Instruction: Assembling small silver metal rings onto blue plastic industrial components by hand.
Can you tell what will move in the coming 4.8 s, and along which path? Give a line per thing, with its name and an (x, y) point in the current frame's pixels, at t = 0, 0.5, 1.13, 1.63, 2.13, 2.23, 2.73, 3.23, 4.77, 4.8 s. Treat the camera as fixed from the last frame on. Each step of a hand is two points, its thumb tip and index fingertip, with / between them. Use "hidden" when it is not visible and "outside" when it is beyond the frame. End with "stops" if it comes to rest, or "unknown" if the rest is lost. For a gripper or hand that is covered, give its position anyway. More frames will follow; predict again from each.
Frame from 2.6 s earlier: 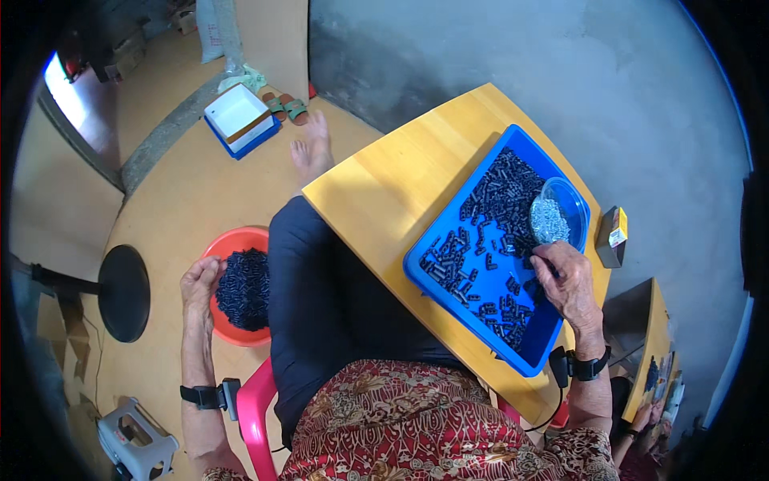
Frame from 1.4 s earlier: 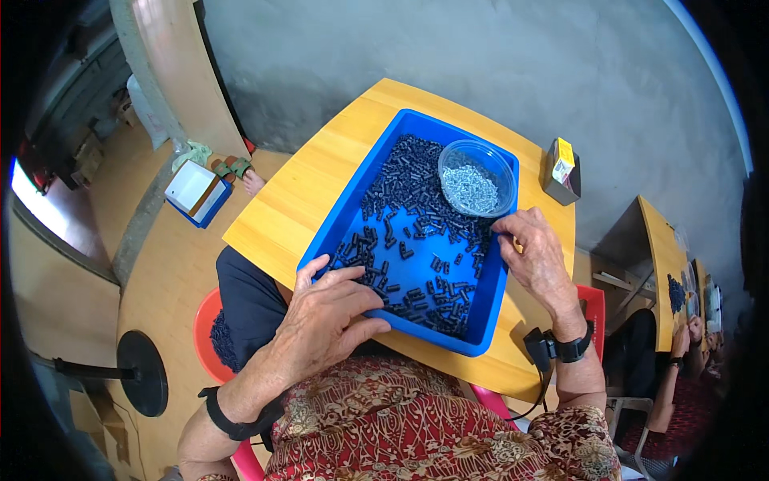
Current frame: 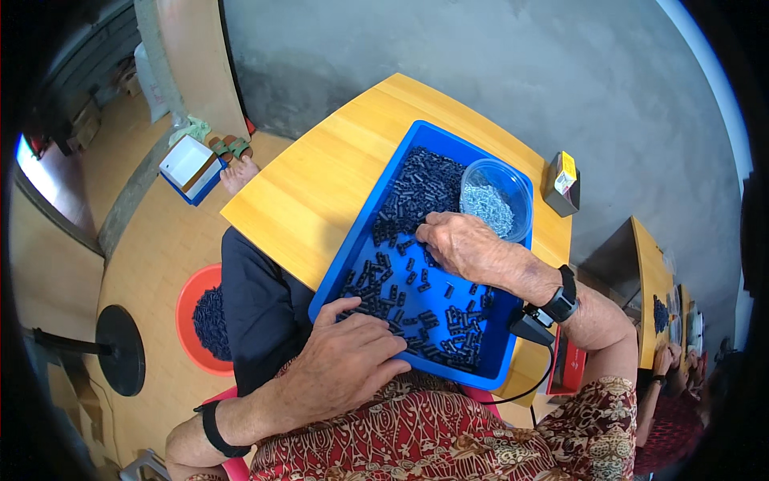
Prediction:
small dark blue plastic component: hidden hidden hidden hidden hidden hidden (421, 254) (421, 282) (400, 306) (399, 304)
left hand: (404, 372)/(400, 351) (401, 372)/(400, 351) (400, 369)/(400, 351) (399, 371)/(398, 353) (400, 372)/(400, 355) (399, 372)/(399, 354) (400, 373)/(398, 356) (391, 312)/(391, 296) (398, 311)/(395, 304) (398, 309)/(396, 305)
right hand: (434, 248)/(429, 239) (433, 249)/(429, 241) (429, 252)/(425, 242) (428, 261)/(421, 248) (431, 259)/(421, 246) (431, 261)/(421, 246) (435, 260)/(424, 248) (432, 277)/(431, 271) (411, 318)/(409, 307) (411, 317)/(410, 305)

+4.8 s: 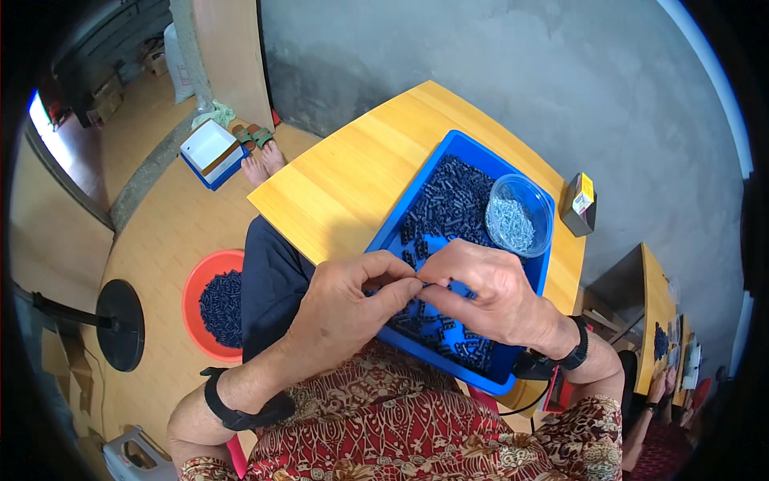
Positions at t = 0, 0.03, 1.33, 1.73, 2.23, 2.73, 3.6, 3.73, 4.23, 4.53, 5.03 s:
small dark blue plastic component: (418, 283) (418, 281) (440, 263) (411, 265) (415, 276) (417, 289) (429, 303) (429, 303) (429, 306) stops
small silver metal ring: hidden hidden hidden hidden hidden hidden (455, 292) (447, 301) (436, 309) stops
left hand: (417, 286)/(412, 282) (417, 285)/(414, 283) (431, 262)/(442, 257) (409, 272)/(409, 269) (410, 285)/(410, 281) (413, 297)/(407, 290) (422, 311)/(422, 303) (426, 314)/(425, 304) (426, 316)/(421, 302) (420, 314)/(417, 301) (419, 317)/(417, 303)
right hand: (427, 296)/(428, 283) (428, 295)/(429, 280) (439, 281)/(450, 255) (445, 255)/(443, 246) (441, 265)/(440, 256) (477, 291)/(475, 283) (467, 292)/(472, 287) (457, 302)/(463, 296) (445, 308)/(448, 304) stops

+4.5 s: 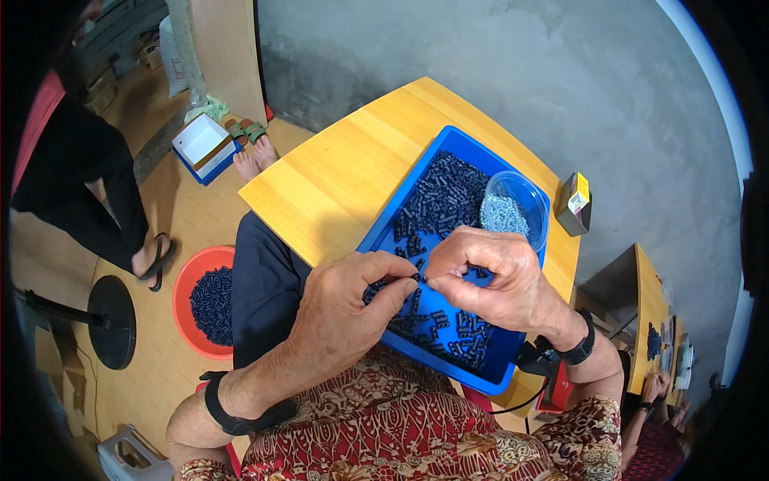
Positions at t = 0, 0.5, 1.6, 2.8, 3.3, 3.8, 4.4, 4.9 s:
small dark blue plastic component: (416, 278) (415, 283) (410, 282) (409, 273) (413, 266) (424, 261) (400, 247) (395, 264)
left hand: (409, 288)/(406, 274) (408, 292)/(406, 277) (404, 290)/(400, 276) (404, 281)/(401, 273) (410, 276)/(411, 269) (422, 266)/(427, 265) (398, 259)/(397, 256) (391, 274)/(388, 269)
right hand: (439, 279)/(442, 278) (433, 280)/(436, 277) (426, 285)/(431, 282) (420, 279)/(426, 276) (416, 289)/(420, 265) (424, 277)/(432, 257) (441, 242)/(435, 218) (430, 258)/(427, 250)

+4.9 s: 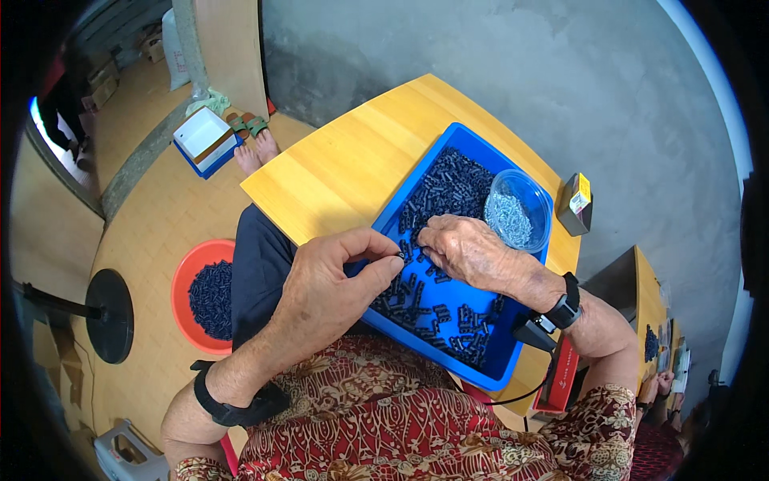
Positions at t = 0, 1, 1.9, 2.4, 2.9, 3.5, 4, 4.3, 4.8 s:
small dark blue plastic component: (401, 255) (418, 251) (414, 242) (415, 240) (413, 239) (422, 253) (429, 256) (434, 259) (437, 261)
small silver metal ring: hidden (420, 268) (422, 251) (420, 251) (421, 248) (439, 246) (441, 251) (442, 255) hidden
left hand: (397, 265)/(394, 260) (413, 262)/(409, 251) (411, 253)/(413, 237) (413, 254)/(414, 235) (410, 250)/(409, 232) (420, 266)/(421, 250) (422, 267)/(426, 253) (431, 269)/(434, 255) (433, 270)/(433, 259)
right hand: (434, 252)/(430, 244) (431, 272)/(437, 264) (426, 265)/(428, 253) (428, 261)/(429, 253) (428, 257)/(426, 249) (445, 254)/(447, 244) (444, 258)/(446, 248) (447, 260)/(448, 248) (449, 263)/(454, 255)

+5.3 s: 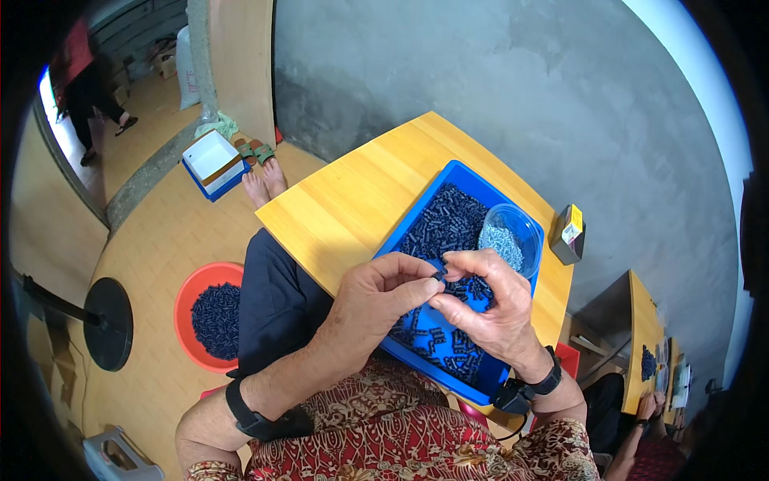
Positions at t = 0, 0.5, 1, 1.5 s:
left hand: (434, 284)/(436, 276) (435, 281)/(440, 285) (436, 282)/(439, 284) (439, 287)/(442, 291)

